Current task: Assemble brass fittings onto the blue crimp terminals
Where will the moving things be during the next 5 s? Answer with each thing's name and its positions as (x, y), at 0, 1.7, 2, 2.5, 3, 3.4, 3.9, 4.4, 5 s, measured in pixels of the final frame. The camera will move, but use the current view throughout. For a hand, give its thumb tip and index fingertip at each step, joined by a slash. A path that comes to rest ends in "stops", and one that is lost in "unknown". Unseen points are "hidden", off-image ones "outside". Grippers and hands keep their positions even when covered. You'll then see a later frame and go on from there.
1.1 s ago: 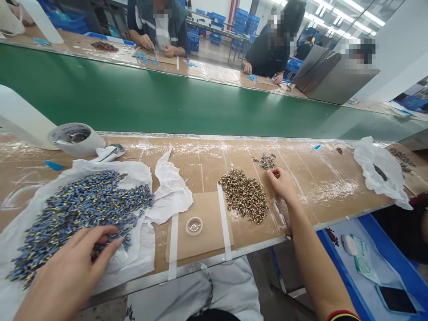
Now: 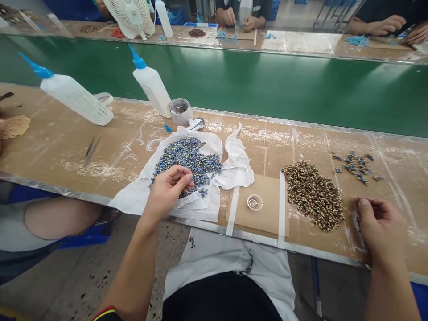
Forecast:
small blue terminal piece: (191, 174) hidden (238, 202) (243, 209) (244, 207) (245, 209) stops
thin applicator stick: hidden hidden hidden (259, 201) (254, 199) (258, 199) (257, 207) (255, 208) (252, 209)
left hand: (193, 176)/(191, 177) (224, 198)/(224, 203) (235, 206)/(237, 208) (244, 213)/(241, 214) (244, 212)/(246, 208) (245, 213)/(249, 212) (247, 215)/(250, 216) stops
right hand: (360, 203)/(361, 202) (371, 202)/(368, 202) (331, 206)/(325, 204) (264, 202)/(262, 202) (257, 195)/(251, 197) (267, 197)/(264, 200) (267, 205)/(262, 206) (262, 208)/(259, 209) (259, 209)/(254, 209)

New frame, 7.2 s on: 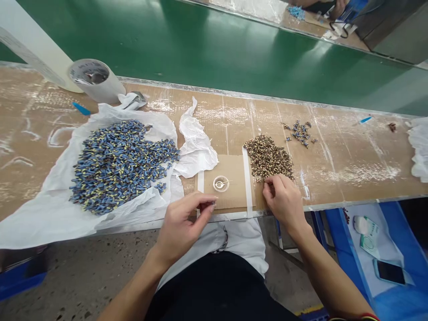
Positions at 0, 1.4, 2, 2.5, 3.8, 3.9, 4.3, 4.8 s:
small blue terminal piece: (213, 202) (249, 201) (246, 204) (244, 205) (240, 213) (239, 213) (237, 221) (233, 216)
small brass fitting: hidden (253, 197) (249, 201) (247, 203) (243, 211) (242, 213) (238, 220) (238, 211)
left hand: (212, 208)/(217, 203) (246, 205)/(249, 205) (243, 207)/(244, 210) (240, 208)/(240, 212) (236, 217)/(234, 225) (235, 218)/(233, 226) (231, 225)/(228, 232) (232, 225)/(235, 211)
right hand: (268, 184)/(265, 184) (256, 203)/(254, 198) (254, 207)/(253, 204) (253, 207)/(253, 206) (246, 218)/(250, 220) (245, 219)/(250, 223) (242, 223)/(243, 227) (241, 217)/(242, 218)

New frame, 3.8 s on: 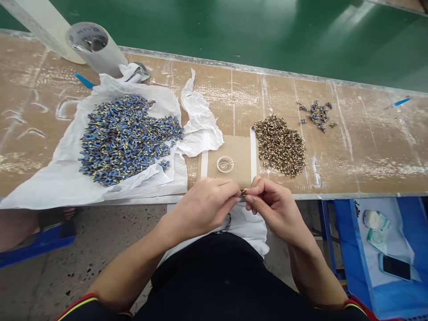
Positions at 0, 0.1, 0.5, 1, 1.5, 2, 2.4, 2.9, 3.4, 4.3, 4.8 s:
small blue terminal piece: (241, 193) (240, 194) (237, 201) (234, 196) (232, 193) (237, 200) (240, 202) (240, 200) (239, 195) (241, 197) (235, 199)
small brass fitting: (244, 192) (243, 193) (239, 201) (239, 191) (237, 191) (240, 197) (242, 199) (242, 197) (241, 192) (239, 195) (238, 196)
left hand: (237, 197)/(235, 205) (235, 198)/(233, 206) (232, 205)/(228, 211) (232, 204)/(236, 191) (231, 198)/(232, 206) (236, 204)/(230, 216) (235, 203)/(232, 215) (237, 203)/(230, 217) (241, 199)/(238, 213) (235, 199)/(230, 212) (232, 204)/(225, 215)
right hand: (247, 198)/(252, 201) (246, 199)/(251, 203) (242, 203)/(244, 207) (241, 197)/(243, 198) (245, 192)/(241, 187) (241, 198)/(243, 212) (244, 199)/(246, 215) (243, 198)/(247, 214) (244, 190)/(241, 209) (243, 196)/(241, 209) (241, 197)/(242, 212)

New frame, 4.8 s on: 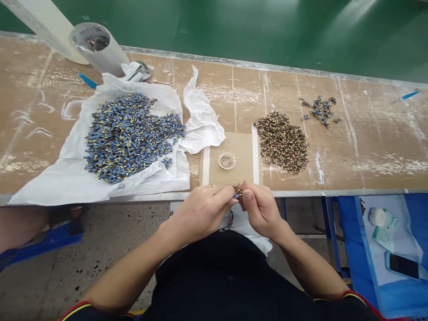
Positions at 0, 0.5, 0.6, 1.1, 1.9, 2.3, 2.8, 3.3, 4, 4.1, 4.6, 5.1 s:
small blue terminal piece: (237, 195) (238, 195) (239, 197) (238, 209) (243, 208) (242, 209) (239, 201) (242, 208) (243, 235) (244, 238) (236, 251) (224, 225)
small brass fitting: (240, 193) (241, 192) (242, 194) (240, 207) (247, 205) (244, 207) (243, 200) (247, 203) (249, 235) (249, 237) (240, 245) (227, 222)
left hand: (234, 200)/(227, 211) (237, 200)/(229, 213) (237, 202)/(230, 216) (228, 212)/(230, 226) (242, 212)/(237, 228) (237, 212)/(233, 229) (242, 204)/(236, 223) (240, 207)/(235, 233) (244, 243)/(233, 262) (242, 247)/(232, 267) (236, 256)/(221, 278) (222, 232)/(212, 251)
right hand: (243, 193)/(244, 208) (244, 194)/(247, 207) (244, 195)/(244, 208) (240, 209)/(240, 221) (251, 206)/(247, 221) (247, 209)/(243, 222) (248, 197)/(243, 215) (255, 202)/(241, 201) (254, 236)/(250, 238) (253, 240)/(249, 243) (240, 247)/(245, 262) (225, 225)/(232, 238)

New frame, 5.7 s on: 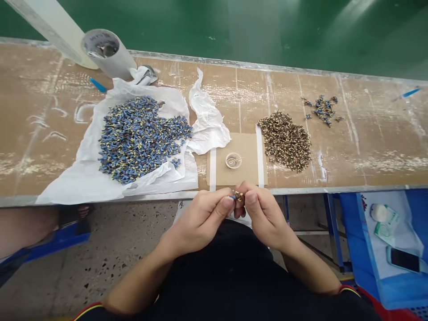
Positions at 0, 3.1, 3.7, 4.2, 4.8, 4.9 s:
small blue terminal piece: hidden (197, 171) hidden hidden (218, 175) (219, 175)
left hand: (233, 201)/(229, 221) (186, 167)/(191, 165) (196, 172)/(197, 177) (199, 175)/(208, 174) (218, 175)/(224, 176) (219, 176)/(225, 175)
right hand: (247, 194)/(241, 213) (333, 151)/(333, 151) (335, 150)/(334, 152) (300, 161)/(296, 159) (238, 161)/(234, 163) (234, 160)/(231, 162)

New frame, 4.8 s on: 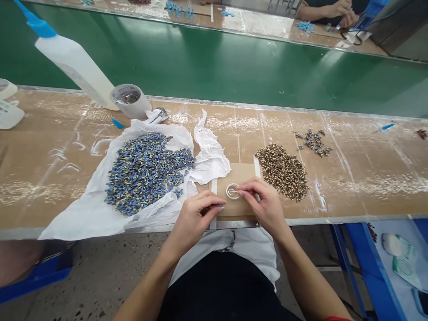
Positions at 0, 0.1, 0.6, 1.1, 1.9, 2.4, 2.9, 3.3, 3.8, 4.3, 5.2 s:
thin applicator stick: (235, 190) (233, 190) (231, 188) (242, 192) (232, 202) (230, 202) (242, 194) (268, 189) hidden hidden hidden
small blue terminal piece: (221, 206) (223, 206) (225, 207) (229, 205) (227, 206) (227, 207) (226, 208) (226, 205) (227, 208) (230, 214) (241, 216)
small brass fitting: hidden hidden hidden hidden hidden hidden hidden hidden hidden (272, 194) (247, 215)
left hand: (221, 206)/(227, 207) (222, 206)/(228, 206) (226, 208)/(228, 209) (229, 209)/(230, 209) (228, 210)/(231, 211) (228, 209)/(230, 210) (227, 209)/(227, 210) (226, 207)/(226, 207) (227, 212)/(227, 211) (229, 217)/(231, 215) (239, 221)/(240, 223)
right hand: (240, 191)/(237, 193) (237, 191)/(233, 192) (235, 187)/(232, 191) (249, 187)/(248, 191) (239, 200)/(238, 202) (236, 201)/(235, 203) (249, 192)/(247, 184) (273, 193)/(268, 188) (279, 197)/(270, 199) (277, 197)/(273, 196) (250, 220)/(249, 220)

